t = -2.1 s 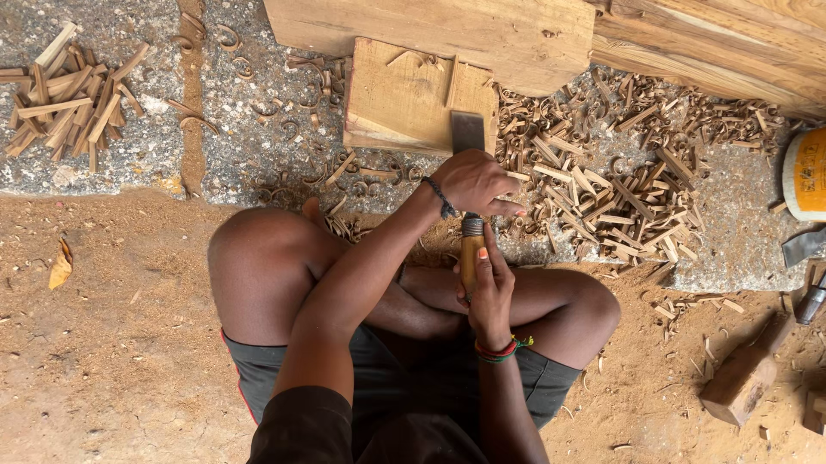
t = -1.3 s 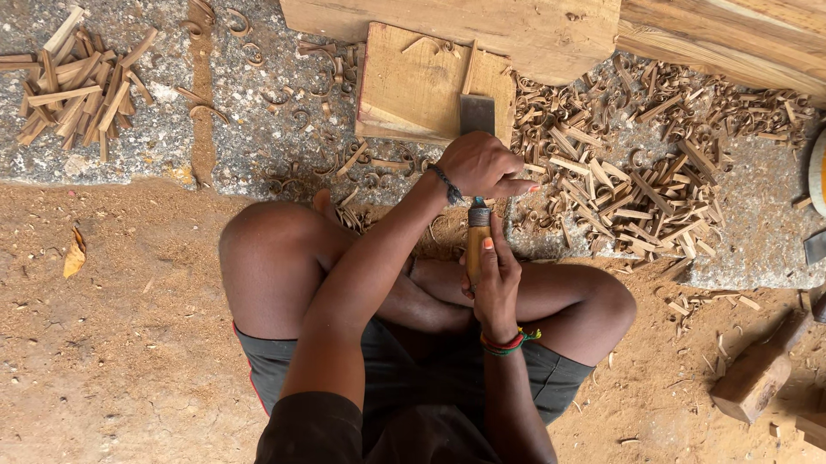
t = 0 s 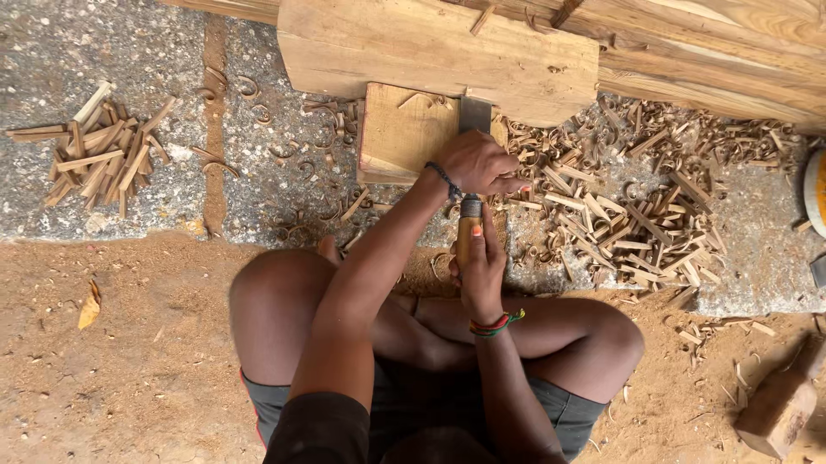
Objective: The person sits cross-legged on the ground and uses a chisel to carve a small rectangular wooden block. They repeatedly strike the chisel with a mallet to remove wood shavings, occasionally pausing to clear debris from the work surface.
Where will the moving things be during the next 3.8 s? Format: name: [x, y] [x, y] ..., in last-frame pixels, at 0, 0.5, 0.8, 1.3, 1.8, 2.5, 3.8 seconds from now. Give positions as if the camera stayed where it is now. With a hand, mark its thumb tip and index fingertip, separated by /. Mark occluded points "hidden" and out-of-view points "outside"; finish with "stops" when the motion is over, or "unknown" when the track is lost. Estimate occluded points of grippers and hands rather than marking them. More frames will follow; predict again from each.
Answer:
wide chisel with wooden handle: [472, 186] [494, 216] [483, 230] [477, 219] stops
left hand: [526, 186]/[494, 175] [547, 220]/[520, 210] [532, 230]/[513, 222] [526, 218]/[513, 213] [524, 212]/[506, 210] [529, 216]/[516, 211] [526, 216]/[508, 214]
right hand: [477, 230]/[483, 205] [507, 261]/[508, 234] [496, 272]/[498, 245] [487, 264]/[492, 237] stops

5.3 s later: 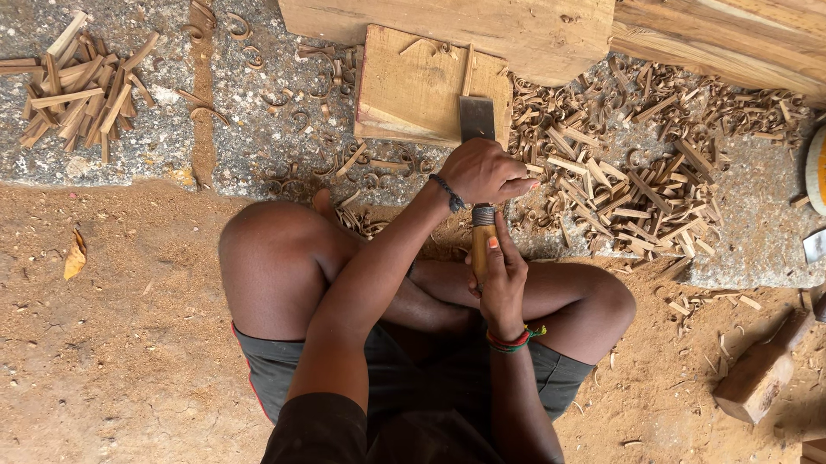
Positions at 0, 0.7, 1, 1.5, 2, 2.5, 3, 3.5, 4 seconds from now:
wide chisel with wooden handle: [481, 191] [480, 184] [470, 186] [490, 181] [468, 188] [468, 178] [470, 156] [477, 150] [480, 185]
left hand: [536, 186]/[507, 187] [529, 168]/[503, 174] [519, 177]/[488, 182] [539, 169]/[522, 169] [516, 178]/[491, 180] [519, 171]/[491, 174] [524, 151]/[494, 150] [533, 139]/[502, 143] [530, 184]/[509, 175]
right hand: [494, 239]/[497, 212] [501, 226]/[499, 203] [480, 232]/[483, 206] [510, 227]/[510, 202] [477, 229]/[481, 205] [476, 221]/[481, 198] [478, 194]/[483, 172] [491, 189]/[488, 167] [495, 231]/[496, 202]

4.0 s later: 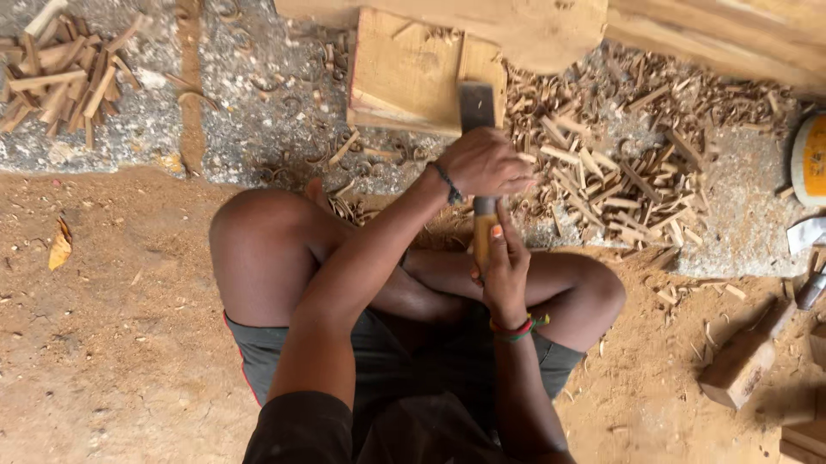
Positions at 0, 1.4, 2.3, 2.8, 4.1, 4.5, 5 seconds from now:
wide chisel with wooden handle: [483, 183] [483, 162] [504, 156] [497, 189] [483, 190] stops
left hand: [531, 182]/[511, 174] [532, 156]/[504, 150] [512, 154]/[506, 142] [460, 118]/[457, 81] [528, 186]/[498, 188] [527, 191]/[499, 190] [521, 185]/[490, 188]
right hand: [497, 228]/[498, 200] [494, 203]/[494, 179] [510, 207]/[514, 180] [488, 236]/[507, 208] [502, 235]/[501, 209] stops

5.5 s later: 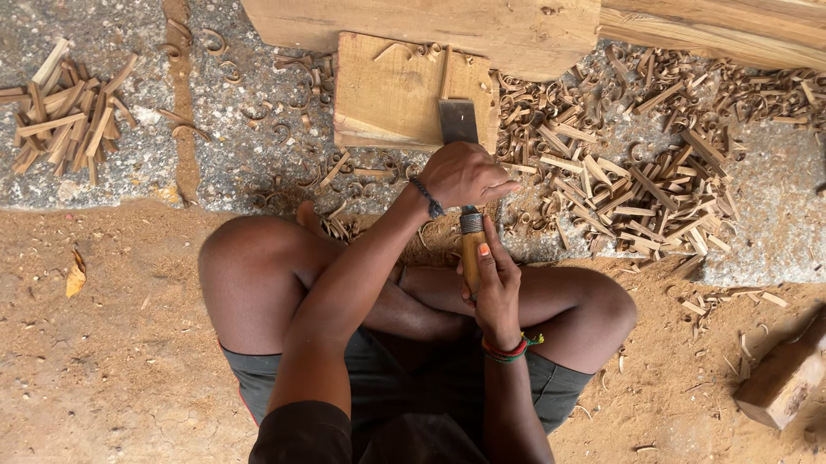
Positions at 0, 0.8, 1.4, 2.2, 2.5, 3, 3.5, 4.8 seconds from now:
wide chisel with wooden handle: [469, 198] [497, 201] [497, 206] [487, 206] [481, 200] [478, 201] [466, 192] [531, 173]
left hand: [517, 188]/[485, 188] [504, 138]/[491, 114] [449, 111]/[435, 92] [520, 175]/[523, 127] [529, 202]/[491, 196] [522, 191]/[490, 193] [512, 186]/[485, 181] [565, 216]/[544, 200]
right hand: [484, 245]/[486, 218] [504, 251]/[511, 223] [505, 255]/[510, 226] [499, 252]/[503, 224] [498, 252]/[500, 224] [493, 248]/[495, 221] [473, 237]/[481, 212] [535, 232]/[533, 204]

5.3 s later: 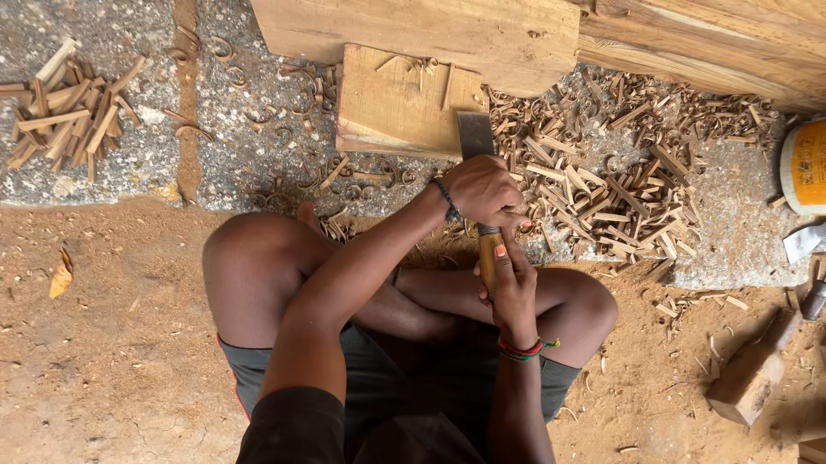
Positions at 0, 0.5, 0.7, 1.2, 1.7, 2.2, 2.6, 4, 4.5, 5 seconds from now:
wide chisel with wooden handle: [485, 208] [479, 200] [479, 199] [476, 195] [472, 173] [469, 164] [472, 172] [471, 202] [465, 199] [459, 193]
left hand: [526, 222]/[490, 210] [523, 204]/[494, 199] [522, 200]/[493, 196] [518, 186]/[492, 190] [517, 172]/[495, 170] [510, 176]/[511, 152] [488, 157]/[494, 121] [515, 202]/[509, 176] [509, 191]/[475, 192] [506, 183]/[495, 179]
right hand: [500, 246]/[495, 227] [494, 242]/[494, 217] [492, 240]/[495, 216] [488, 234]/[491, 210] [481, 214]/[487, 191] [478, 198]/[483, 176] [475, 215]/[481, 190] [484, 249]/[486, 222] [477, 243]/[481, 216] [465, 239]/[472, 211]

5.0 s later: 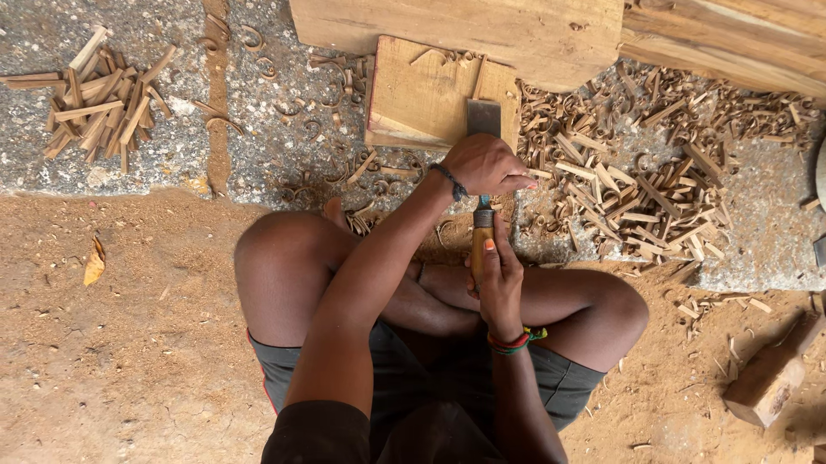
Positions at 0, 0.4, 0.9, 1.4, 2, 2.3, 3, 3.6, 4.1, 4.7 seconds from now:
wide chisel with wooden handle: [484, 197] [483, 176] [483, 152] [549, 191] [522, 225] [504, 223] [471, 240] [474, 215] [597, 244] [630, 269]
thin wooden stick: [479, 79] [479, 79] [479, 79] [479, 79] [479, 88] [442, 94] [80, 149] hidden hidden hidden
left hand: [532, 188]/[520, 183] [533, 169]/[498, 164] [534, 150]/[508, 143] [508, 140]/[500, 107] [457, 104]/[452, 98] [415, 126]/[413, 113] [91, 158]/[100, 175] [212, 188]/[202, 178] [470, 114]/[425, 64] [440, 176]/[435, 124]
right hand: [491, 244]/[498, 216] [487, 220]/[495, 193] [489, 190]/[498, 165] [528, 234]/[522, 228] [508, 273]/[515, 248] [493, 266]/[489, 261] [465, 281]/[459, 281] [479, 265]/[466, 260] [573, 287]/[565, 282] [581, 297]/[586, 290]

